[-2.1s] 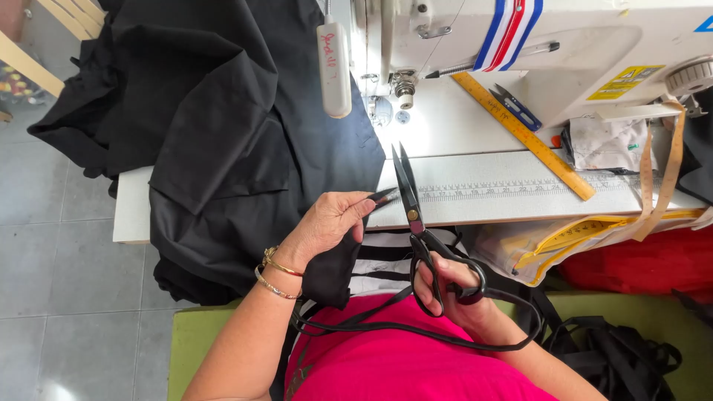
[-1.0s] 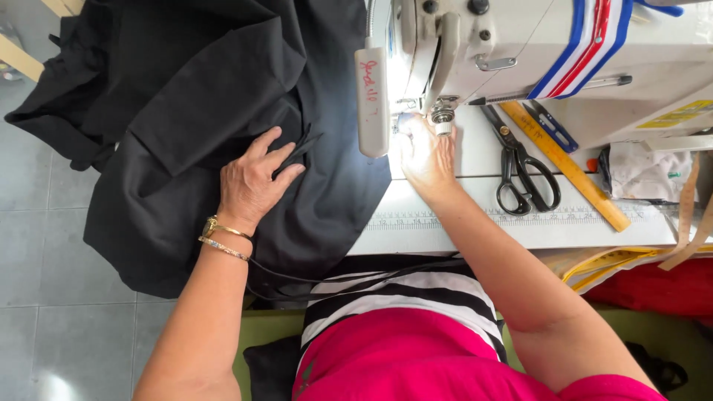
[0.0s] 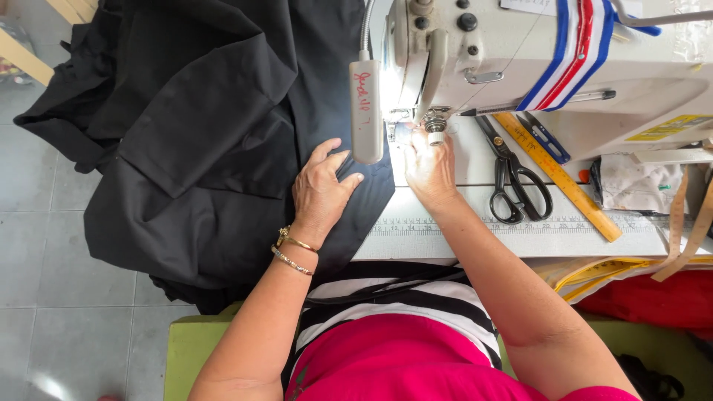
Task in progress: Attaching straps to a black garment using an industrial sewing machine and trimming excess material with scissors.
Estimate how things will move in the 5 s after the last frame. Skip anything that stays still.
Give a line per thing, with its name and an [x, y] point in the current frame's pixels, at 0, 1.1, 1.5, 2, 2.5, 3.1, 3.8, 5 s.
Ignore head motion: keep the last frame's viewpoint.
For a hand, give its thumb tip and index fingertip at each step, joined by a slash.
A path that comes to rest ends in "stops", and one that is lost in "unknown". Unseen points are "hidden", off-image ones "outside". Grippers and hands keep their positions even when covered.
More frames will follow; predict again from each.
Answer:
black garment: [228, 139] [229, 141] [232, 142] [233, 147] [233, 148] [232, 145] [227, 146] [215, 217]
long thin black strap: [329, 300] [328, 292] [326, 298] [324, 300] [326, 297] [325, 298] [247, 303] hidden
left hand: [359, 179]/[349, 156] [362, 164]/[350, 141] [362, 168]/[355, 189] [357, 173]/[347, 184] [353, 165]/[343, 177] [354, 164]/[343, 178] [193, 209]/[178, 214] [65, 37]/[61, 38]
right hand: [405, 144]/[410, 147] [399, 187]/[382, 174] [399, 184]/[386, 175] [419, 177]/[402, 171] [414, 181]/[391, 172] [411, 184]/[392, 174] [377, 208]/[371, 187] [349, 196]/[354, 194]

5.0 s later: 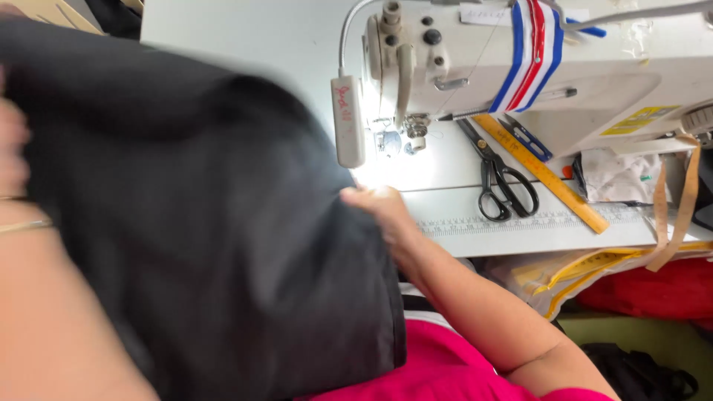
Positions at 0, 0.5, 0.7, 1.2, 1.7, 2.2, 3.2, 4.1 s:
black garment: [217, 223] [240, 208] [241, 208] [248, 193] [246, 193] [246, 192] [249, 183] [250, 174]
long thin black strap: hidden [307, 185] [331, 175] [368, 167] [366, 167] [369, 167] [373, 165] [376, 158]
left hand: [78, 65]/[74, 67] [317, 205]/[301, 172] [331, 189]/[317, 188] [352, 172]/[343, 184] [350, 171]/[337, 183] [341, 158]/[336, 167] [364, 154]/[358, 146] [368, 141]/[359, 127]
right hand: [344, 198]/[349, 196] [368, 205]/[376, 173] [370, 224]/[372, 198] [388, 189]/[386, 174] [378, 197]/[381, 167] [380, 197]/[380, 169] [381, 189]/[383, 161] [387, 179]/[388, 148]

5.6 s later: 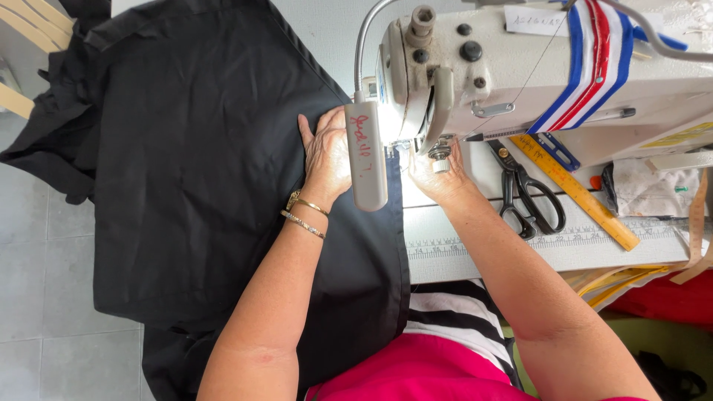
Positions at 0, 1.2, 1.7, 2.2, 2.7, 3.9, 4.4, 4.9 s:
black garment: [243, 192] [240, 193] [238, 190] [234, 193] [235, 196] [234, 199] [238, 203] [238, 216]
left hand: [371, 137]/[371, 125] [363, 141]/[361, 126] [361, 140]/[360, 127] [368, 145]/[366, 145] [373, 150]/[368, 140] [368, 143]/[369, 133] [369, 172]/[367, 166] [335, 185]/[337, 165]
right hand: [430, 157]/[428, 141] [632, 186]/[655, 159] [616, 189]/[639, 164] [605, 195]/[621, 176] [607, 193]/[621, 175] unknown

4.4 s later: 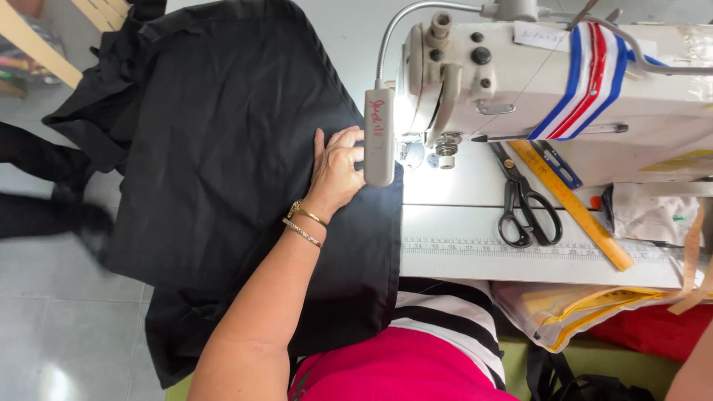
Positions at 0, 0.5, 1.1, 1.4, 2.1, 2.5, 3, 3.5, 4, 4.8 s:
black garment: [254, 184] [252, 194] [244, 199] [242, 195] [244, 191] [245, 193] [252, 186] stops
long thin black strap: hidden [366, 187] [354, 185] [376, 197] [427, 262] [435, 261] [449, 250] [459, 262] [455, 279] [450, 286]
left hand: [379, 170]/[377, 164] [345, 177]/[349, 158] [337, 200]/[332, 183] [371, 207]/[365, 201] [375, 180]/[372, 182] [382, 182]/[372, 175] [389, 180]/[378, 156] [398, 194]/[381, 171] [391, 189]/[381, 174] [387, 186]/[383, 172]

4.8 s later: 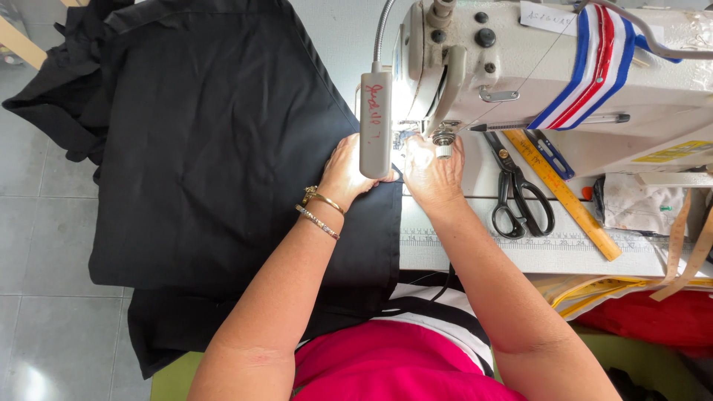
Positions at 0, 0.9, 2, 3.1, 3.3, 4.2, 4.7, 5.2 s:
black garment: [243, 178] [246, 175] [244, 174] [246, 167] [245, 166] [243, 163] stops
long thin black strap: [450, 278] [452, 274] [452, 263] [450, 251] [450, 250] [447, 249] [447, 249] [454, 234]
left hand: [386, 176]/[382, 161] [392, 179]/[385, 166] [379, 133]/[378, 135] [381, 130]/[380, 137] [375, 128]/[378, 135] [365, 119]/[367, 126] [369, 122]/[372, 130] [379, 130]/[366, 129]
right hand: [413, 145]/[413, 153] [415, 148]/[420, 141] [420, 176]/[412, 172] [418, 158]/[409, 155] [416, 158]/[409, 155] [410, 153]/[411, 153] [412, 153]/[412, 153] [593, 169]/[586, 159]

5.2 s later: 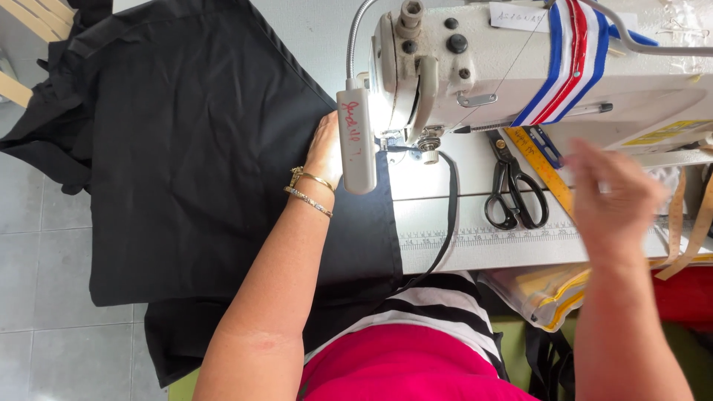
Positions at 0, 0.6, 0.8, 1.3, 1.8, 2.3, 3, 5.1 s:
left hand: [364, 135]/[352, 136] [373, 146]/[352, 131] [374, 145]/[347, 138] [383, 163]/[371, 135] [384, 161]/[370, 136] [384, 160]/[372, 134] [383, 161]/[370, 136] [378, 180]/[369, 165]
right hand: [581, 155]/[574, 145] [706, 179]/[698, 165] [703, 184]/[696, 169] [705, 170]/[702, 154] [660, 158]/[680, 129] [655, 170]/[649, 148] [619, 207]/[608, 170] unknown

